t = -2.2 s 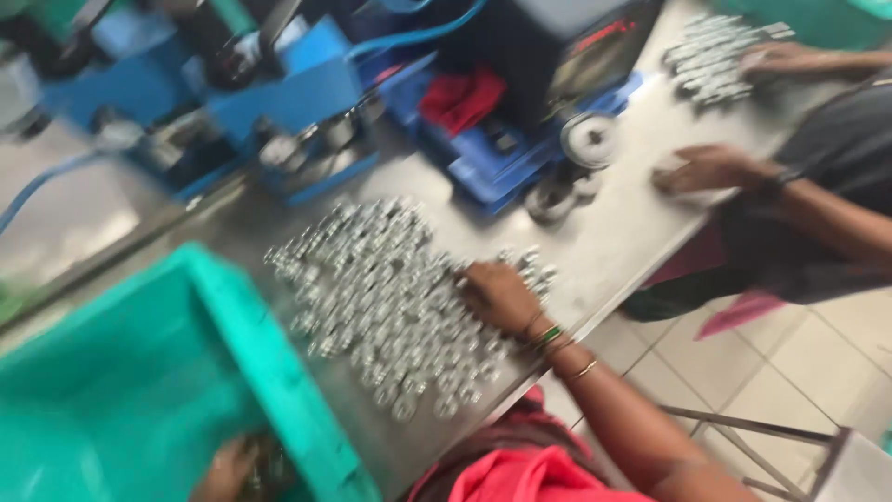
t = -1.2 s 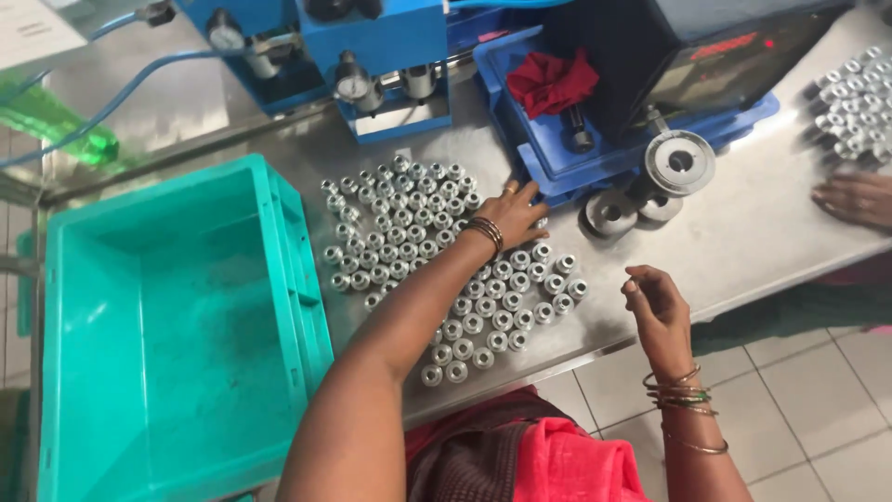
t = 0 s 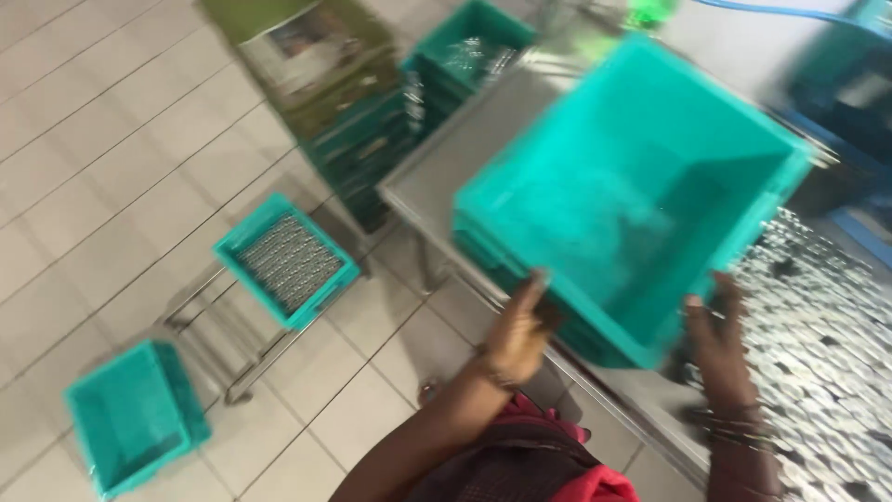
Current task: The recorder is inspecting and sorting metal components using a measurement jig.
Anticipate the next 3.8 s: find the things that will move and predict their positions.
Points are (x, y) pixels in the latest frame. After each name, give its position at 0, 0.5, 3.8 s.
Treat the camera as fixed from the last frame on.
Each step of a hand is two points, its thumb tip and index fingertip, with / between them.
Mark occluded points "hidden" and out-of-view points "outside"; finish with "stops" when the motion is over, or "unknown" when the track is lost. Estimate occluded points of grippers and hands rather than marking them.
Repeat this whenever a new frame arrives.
empty teal plastic crate: (634, 202) (481, 236) (94, 352)
teal crate filled with metal parts: (286, 261) (286, 261) (254, 257)
left hand: (532, 280)/(540, 282) (313, 297)/(321, 279) (254, 336)/(258, 339)
right hand: (699, 300)/(721, 275) (649, 230)/(657, 219) (310, 406)/(316, 410)

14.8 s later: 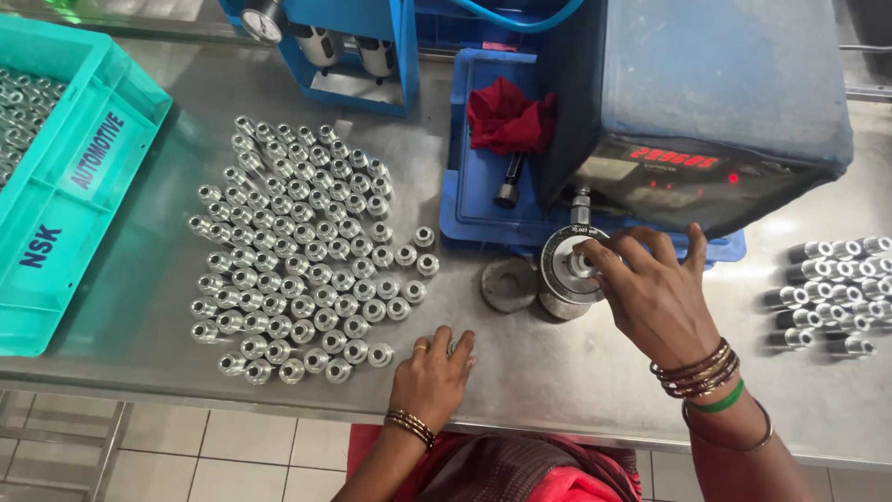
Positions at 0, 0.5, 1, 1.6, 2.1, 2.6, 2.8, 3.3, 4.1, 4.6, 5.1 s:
cylindrical steel part: (580, 261) (578, 259) (577, 261) (581, 256) (584, 254) (662, 280) (659, 302) (674, 299) stops
cylindrical steel part: hidden hidden hidden (458, 344) (481, 326) (579, 258) (578, 261) (577, 267) (576, 265) (582, 262) (635, 319)
cylindrical steel part: hidden hidden hidden hidden hidden hidden hidden (509, 294) (499, 331) (526, 285) hidden
left hand: (472, 363)/(468, 335) (472, 360)/(467, 334) (474, 361)/(472, 334) (474, 361)/(471, 326) (493, 337)/(484, 307) (581, 281)/(582, 245) (585, 286)/(591, 253) (540, 294)/(537, 276) (491, 323)/(491, 313) (550, 298)/(535, 269) (578, 283)/(605, 255)
right hand: (600, 277)/(584, 243) (604, 273)/(583, 242) (606, 276)/(608, 249) (583, 272)/(585, 245) (580, 271)/(586, 242) (667, 291)/(681, 275) (664, 309)/(676, 297) (648, 286)/(661, 262) (578, 280)/(578, 255) (597, 275)/(605, 251) (645, 328)/(652, 304)

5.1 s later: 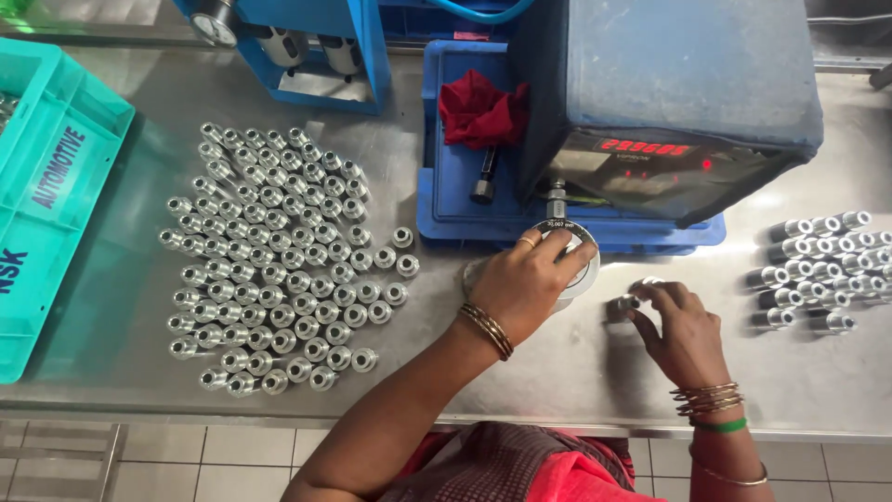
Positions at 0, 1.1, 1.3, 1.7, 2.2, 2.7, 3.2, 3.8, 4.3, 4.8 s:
cylindrical steel part: hidden (563, 255) (563, 256) (561, 255) (612, 301) stops
cylindrical steel part: hidden (472, 334) (484, 313) (509, 282) (537, 268) (565, 254) (567, 254) (567, 254) (610, 304) (599, 323)
cylindrical steel part: hidden hidden hidden hidden hidden hidden (433, 272) (492, 282) (528, 270) (564, 258)
left hand: (563, 274)/(588, 245) (490, 336)/(478, 316) (501, 314)/(497, 300) (530, 298)/(508, 259) (562, 271)/(588, 239) (445, 251)/(427, 210) (440, 280)/(431, 253) (508, 300)/(490, 268) (562, 272)/(589, 245) (469, 296)/(445, 270)
right hand: (633, 314)/(638, 289) (562, 268)/(563, 244) (560, 269)/(564, 245) (562, 267)/(568, 241) (618, 308)/(625, 287) (580, 275)/(586, 243) (564, 267)/(566, 243) (563, 267)/(567, 243) (620, 316)/(625, 292) (608, 300)/(612, 270)

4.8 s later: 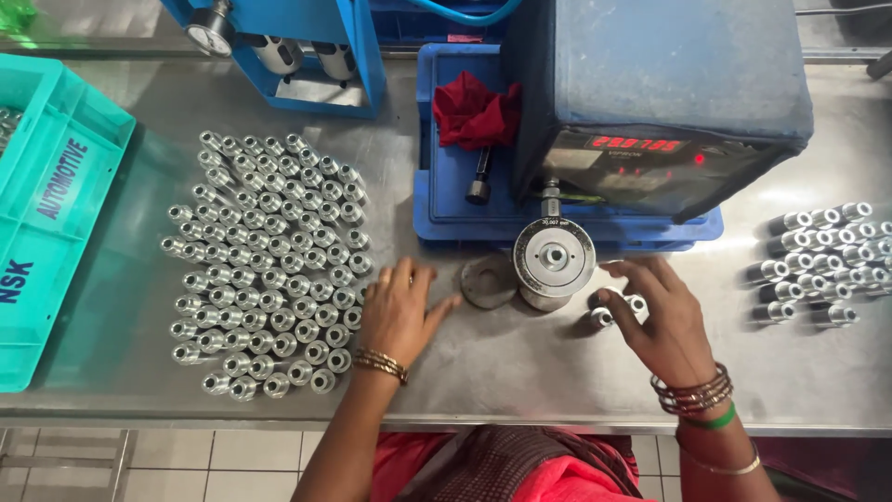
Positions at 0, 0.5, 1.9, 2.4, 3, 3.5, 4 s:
cylindrical steel part: (555, 257) (554, 253) (691, 302) hidden hidden (673, 292) (673, 292)
cylindrical steel part: hidden hidden (556, 274) (554, 272) (547, 259) (549, 255) (553, 249)
left hand: (463, 296)/(439, 272) (424, 349)/(444, 325) (555, 274)/(566, 241) (555, 272)/(565, 242) (496, 410)/(515, 384) (494, 411)/(493, 405) (438, 326)/(428, 304)
right hand: (599, 298)/(602, 268) (552, 267)/(557, 242) (697, 304)/(709, 292) (620, 271)/(627, 246) (579, 279)/(581, 254) (555, 278)/(551, 243) (556, 263)/(551, 239)

